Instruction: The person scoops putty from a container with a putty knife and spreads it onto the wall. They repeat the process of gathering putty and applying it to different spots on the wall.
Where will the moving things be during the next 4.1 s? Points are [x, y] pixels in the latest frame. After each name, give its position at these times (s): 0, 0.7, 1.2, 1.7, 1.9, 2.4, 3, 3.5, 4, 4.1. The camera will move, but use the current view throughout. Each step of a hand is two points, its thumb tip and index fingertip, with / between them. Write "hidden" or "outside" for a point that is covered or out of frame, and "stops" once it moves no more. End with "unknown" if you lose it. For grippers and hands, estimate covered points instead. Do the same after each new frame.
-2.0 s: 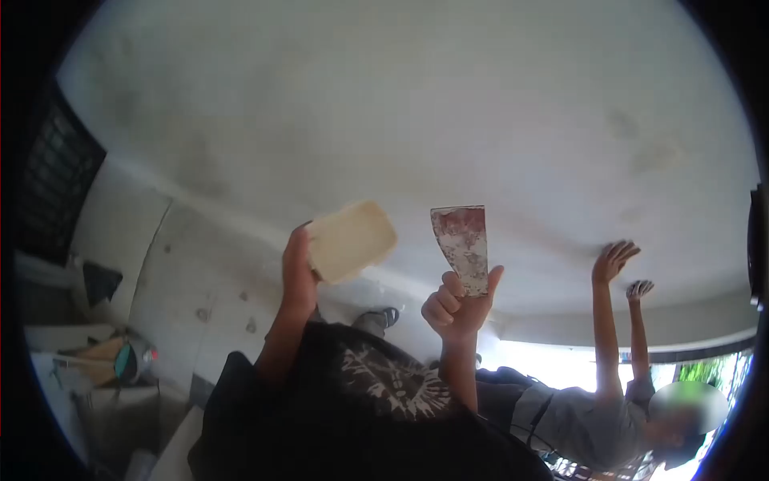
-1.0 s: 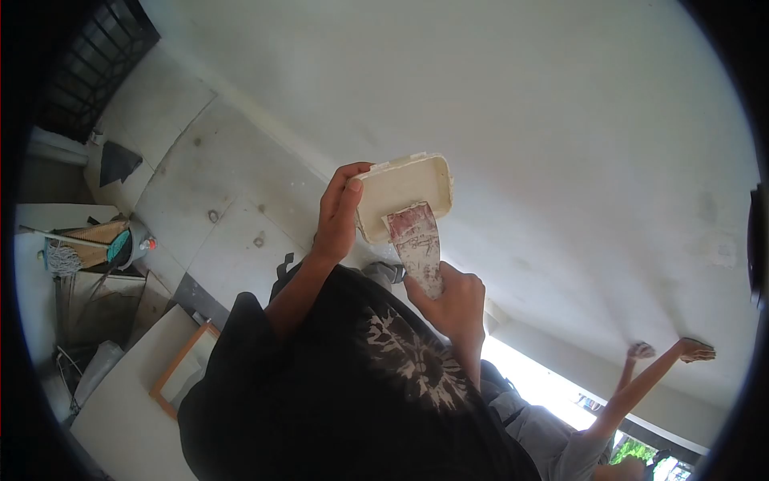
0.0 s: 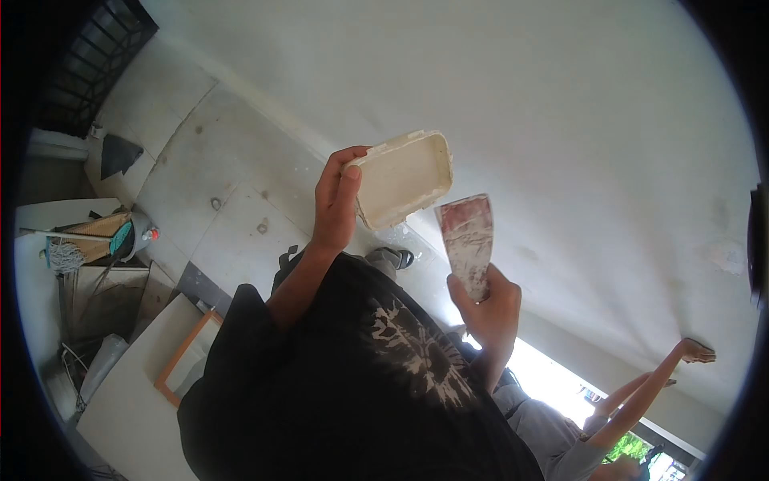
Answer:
beige plastic putty container: [400, 179] [395, 190] [401, 189] [405, 190] [408, 188] [400, 173] [255, 75] [131, 87] [196, 31] [219, 17]
rusty metal putty knife: [469, 244] [467, 225] [449, 224] [462, 220] [437, 223] [484, 212] outside [117, 20] outside outside
left hand: [351, 165]/[364, 151] [364, 181]/[373, 166] [375, 181]/[383, 166] [380, 180]/[387, 165] [384, 176]/[392, 166] [357, 142]/[373, 144] [196, 71]/[221, 69] [95, 105]/[113, 92] [166, 15]/[194, 13] outside
right hand: [451, 279]/[468, 285] [474, 251]/[481, 244] [456, 251]/[463, 248] [470, 247]/[476, 243] [451, 254]/[457, 245] [482, 247]/[483, 247] outside [131, 10]/[144, 3] outside outside

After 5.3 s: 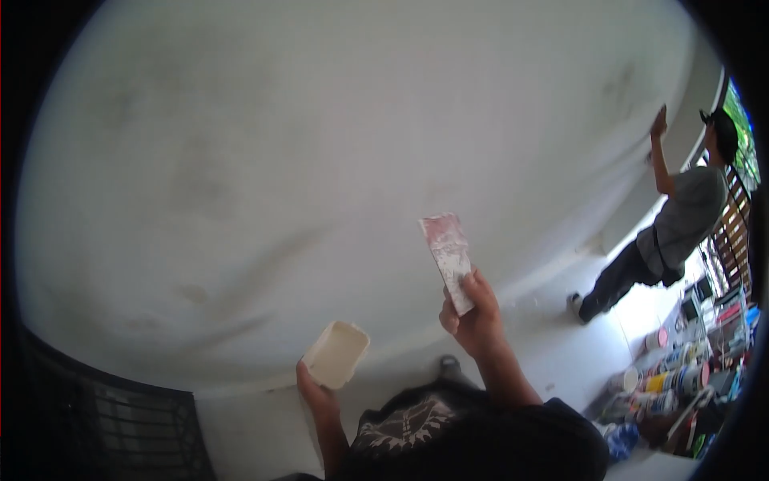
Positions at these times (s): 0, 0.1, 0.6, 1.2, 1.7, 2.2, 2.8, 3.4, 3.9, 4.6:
beige plastic putty container: [336, 355] [336, 355] [359, 343] [381, 341] [385, 338] [386, 339] [397, 335] [379, 345] [382, 328] [377, 342]
rusty metal putty knife: [451, 260] [479, 252] [540, 192] [587, 127] [590, 96] [606, 146] [611, 122] [586, 96] [596, 95] [614, 104]
left hand: [297, 365]/[311, 353] [300, 370]/[313, 356] [326, 364]/[334, 344] [353, 361]/[359, 341] [358, 359]/[363, 340] [362, 362]/[361, 343] [367, 356]/[374, 338] [355, 367]/[358, 351] [355, 349]/[355, 332] [346, 365]/[350, 347]
right hand: [470, 277]/[455, 274] [476, 270]/[461, 259] [531, 201]/[539, 201] [571, 138]/[601, 142] [578, 106]/[607, 112] [616, 158]/[594, 141] [599, 131]/[608, 128] [572, 105]/[593, 102] [590, 108]/[602, 101] [618, 120]/[612, 119]

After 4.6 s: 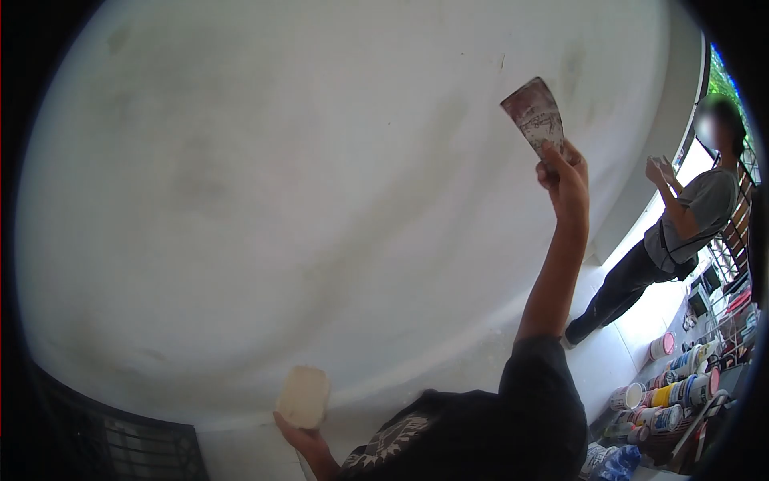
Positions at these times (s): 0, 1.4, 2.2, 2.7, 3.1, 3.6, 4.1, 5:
beige plastic putty container: [304, 397] [312, 404] [307, 412] [312, 426] [314, 424] [314, 425] [310, 426] [312, 415]
rusty metal putty knife: [538, 119] [549, 96] [570, 111] [532, 118] [569, 110] [534, 122] [553, 101] [542, 122]
left hand: [273, 416]/[282, 400] [282, 422]/[292, 405] [277, 431]/[289, 412] [281, 445]/[290, 423] [283, 443]/[296, 422] [283, 444]/[293, 423] [278, 445]/[287, 424] [281, 435]/[292, 414]
right hand: [545, 142]/[539, 141] [563, 107]/[569, 116] [580, 136]/[584, 125] [522, 163]/[529, 132] [562, 151]/[575, 125] [529, 161]/[529, 127] [549, 145]/[550, 106] [544, 163]/[543, 130]

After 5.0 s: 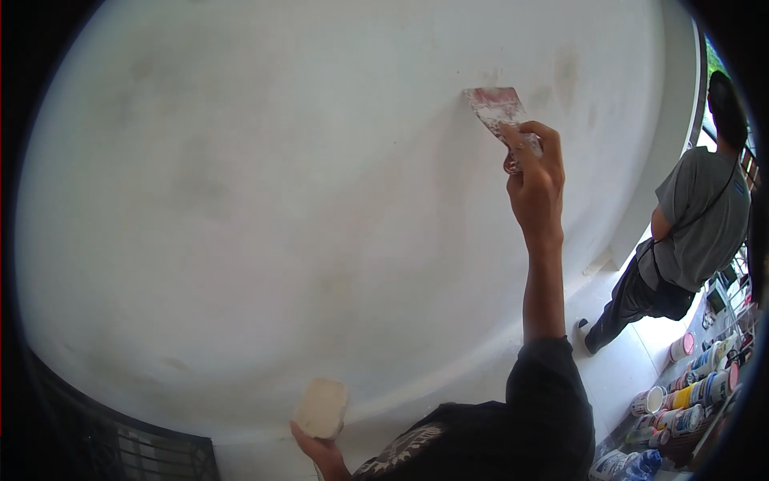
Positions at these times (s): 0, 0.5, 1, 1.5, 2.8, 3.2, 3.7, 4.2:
beige plastic putty container: [322, 408] [328, 409] [328, 403] [328, 395] [365, 399] [357, 407] stops
rusty metal putty knife: [506, 123] [503, 118] [499, 119] [496, 119] [391, 375] [384, 383] [377, 387] [382, 390]
left hand: [290, 425]/[304, 407] [297, 426]/[309, 409] [299, 420]/[311, 405] [301, 413]/[310, 399] [341, 411]/[342, 401] [335, 414]/[338, 405] [326, 414]/[332, 405] [332, 409]/[340, 402]
right hand: [515, 159]/[506, 129] [519, 157]/[506, 127] [515, 155]/[500, 127] [513, 150]/[499, 123] [403, 372]/[393, 369] [396, 380]/[386, 377] [393, 393]/[380, 386] [396, 391]/[386, 386]

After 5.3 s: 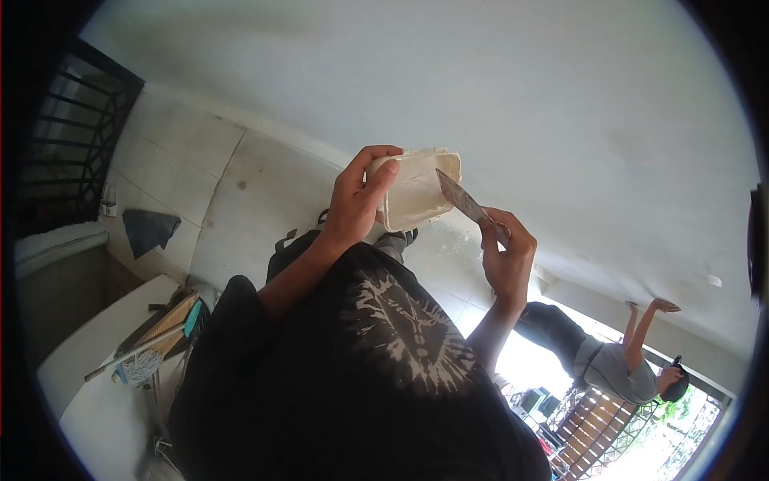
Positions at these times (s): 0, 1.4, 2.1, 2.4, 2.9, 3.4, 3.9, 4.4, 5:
beige plastic putty container: [416, 188] [422, 206] [424, 205] [427, 205] [410, 201] [409, 199] [405, 184] [412, 184] [409, 192]
rusty metal putty knife: [470, 207] [467, 225] [453, 229] [448, 231] [451, 227] [435, 231] [436, 235] [429, 228] [444, 227]
left hand: [393, 164]/[399, 156] [406, 186]/[412, 175] [402, 183]/[412, 177] [409, 183]/[415, 175] [381, 178]/[389, 172] [377, 179]/[386, 170] [376, 181]/[380, 165] [387, 183]/[388, 164] [373, 179]/[380, 166]
right hand: [487, 222]/[484, 212] [483, 236]/[482, 228] [469, 241]/[464, 232] [463, 243]/[457, 235] [470, 242]/[466, 229] [455, 245]/[446, 237] [450, 251]/[443, 244] [444, 248]/[437, 237] [456, 251]/[453, 239]

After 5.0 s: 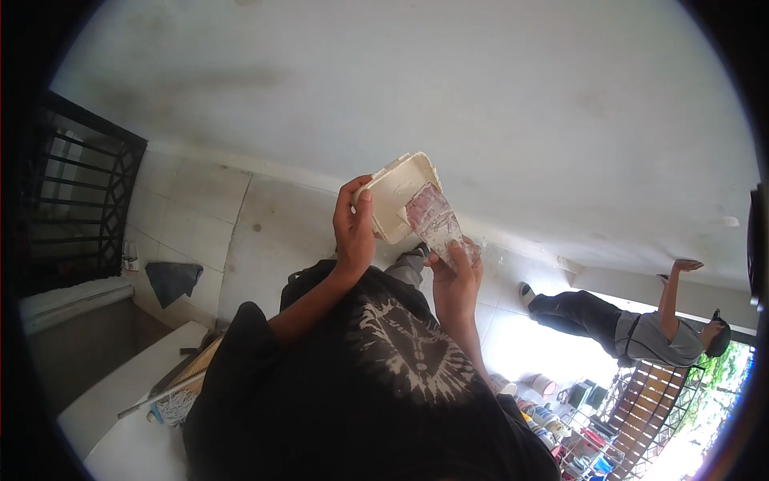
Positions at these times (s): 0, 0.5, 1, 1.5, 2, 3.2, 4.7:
beige plastic putty container: [399, 197] [399, 196] [401, 198] [404, 200] [410, 210] [410, 213] [420, 234]
rusty metal putty knife: [440, 225] [426, 229] [430, 229] [431, 229] [433, 233] [441, 225] [451, 255]
left hand: [363, 191]/[369, 180] [363, 193]/[369, 180] [364, 190]/[371, 180] [366, 194]/[374, 182] [370, 200]/[381, 189] [367, 201]/[379, 191] [385, 213]/[396, 205]
right hand: [455, 244]/[451, 234] [440, 249]/[436, 239] [445, 253]/[443, 241] [442, 252]/[439, 243] [447, 254]/[447, 241] [458, 245]/[455, 231] [470, 265]/[470, 256]

